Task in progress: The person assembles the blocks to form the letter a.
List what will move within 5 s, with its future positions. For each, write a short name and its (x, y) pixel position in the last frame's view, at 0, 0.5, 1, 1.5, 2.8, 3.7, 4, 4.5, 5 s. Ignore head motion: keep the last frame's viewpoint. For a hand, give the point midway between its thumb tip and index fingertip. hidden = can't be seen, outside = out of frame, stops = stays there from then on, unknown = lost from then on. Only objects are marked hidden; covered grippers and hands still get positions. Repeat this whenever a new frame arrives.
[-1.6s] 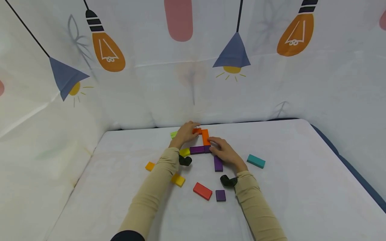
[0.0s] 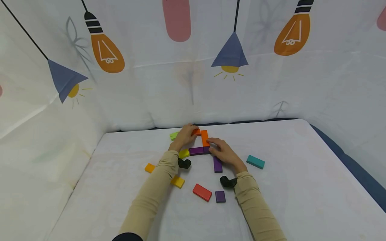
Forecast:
left hand: (198, 133) (198, 133) (199, 134) (199, 134) (198, 134) (184, 135) (181, 134) (179, 135) (177, 135)

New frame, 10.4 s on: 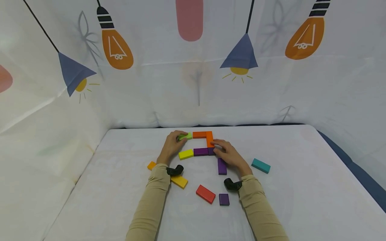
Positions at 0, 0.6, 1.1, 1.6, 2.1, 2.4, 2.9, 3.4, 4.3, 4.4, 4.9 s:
left hand: (187, 137) (187, 138) (187, 138) (187, 137) (187, 136) (187, 135) (183, 139) (170, 159) (161, 173) (160, 173) (160, 170)

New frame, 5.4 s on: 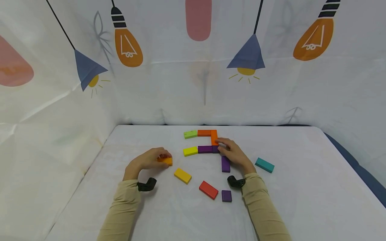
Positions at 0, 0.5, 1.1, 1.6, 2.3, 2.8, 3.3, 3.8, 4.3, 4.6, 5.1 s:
light orange block: (166, 161) (169, 161) (172, 159) (175, 156) (177, 158) (178, 160) (177, 163) (176, 165) stops
left hand: (169, 164) (171, 163) (177, 159) (180, 157) (183, 153) (184, 155) (181, 156) stops

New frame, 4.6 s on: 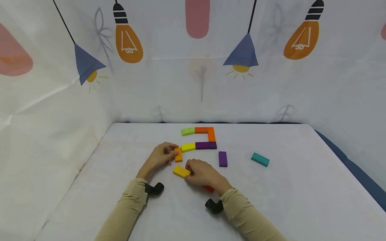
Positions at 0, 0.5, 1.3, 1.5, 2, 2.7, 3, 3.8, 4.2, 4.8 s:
golden yellow block: (182, 172) (183, 173) (186, 172) (186, 171) (187, 169) (189, 165) stops
right hand: (186, 177) (188, 177) (191, 176) (192, 175) (192, 173) (194, 170) (194, 170) unknown

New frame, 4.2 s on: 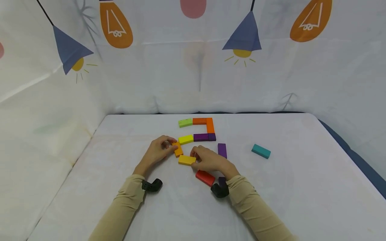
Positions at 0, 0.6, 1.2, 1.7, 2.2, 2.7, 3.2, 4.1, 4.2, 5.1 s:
red block: (205, 177) (205, 177) (205, 177) (205, 177) (205, 177) (205, 177) (206, 177) (206, 172) (206, 171) (206, 167)
left hand: (176, 146) (174, 142) (186, 149) (193, 162) (202, 172) (205, 178) (205, 178) (207, 174) (207, 174) (207, 170)
right hand: (191, 164) (196, 160) (225, 147) (225, 152) (226, 153) (226, 153) (222, 152) (220, 150) stops

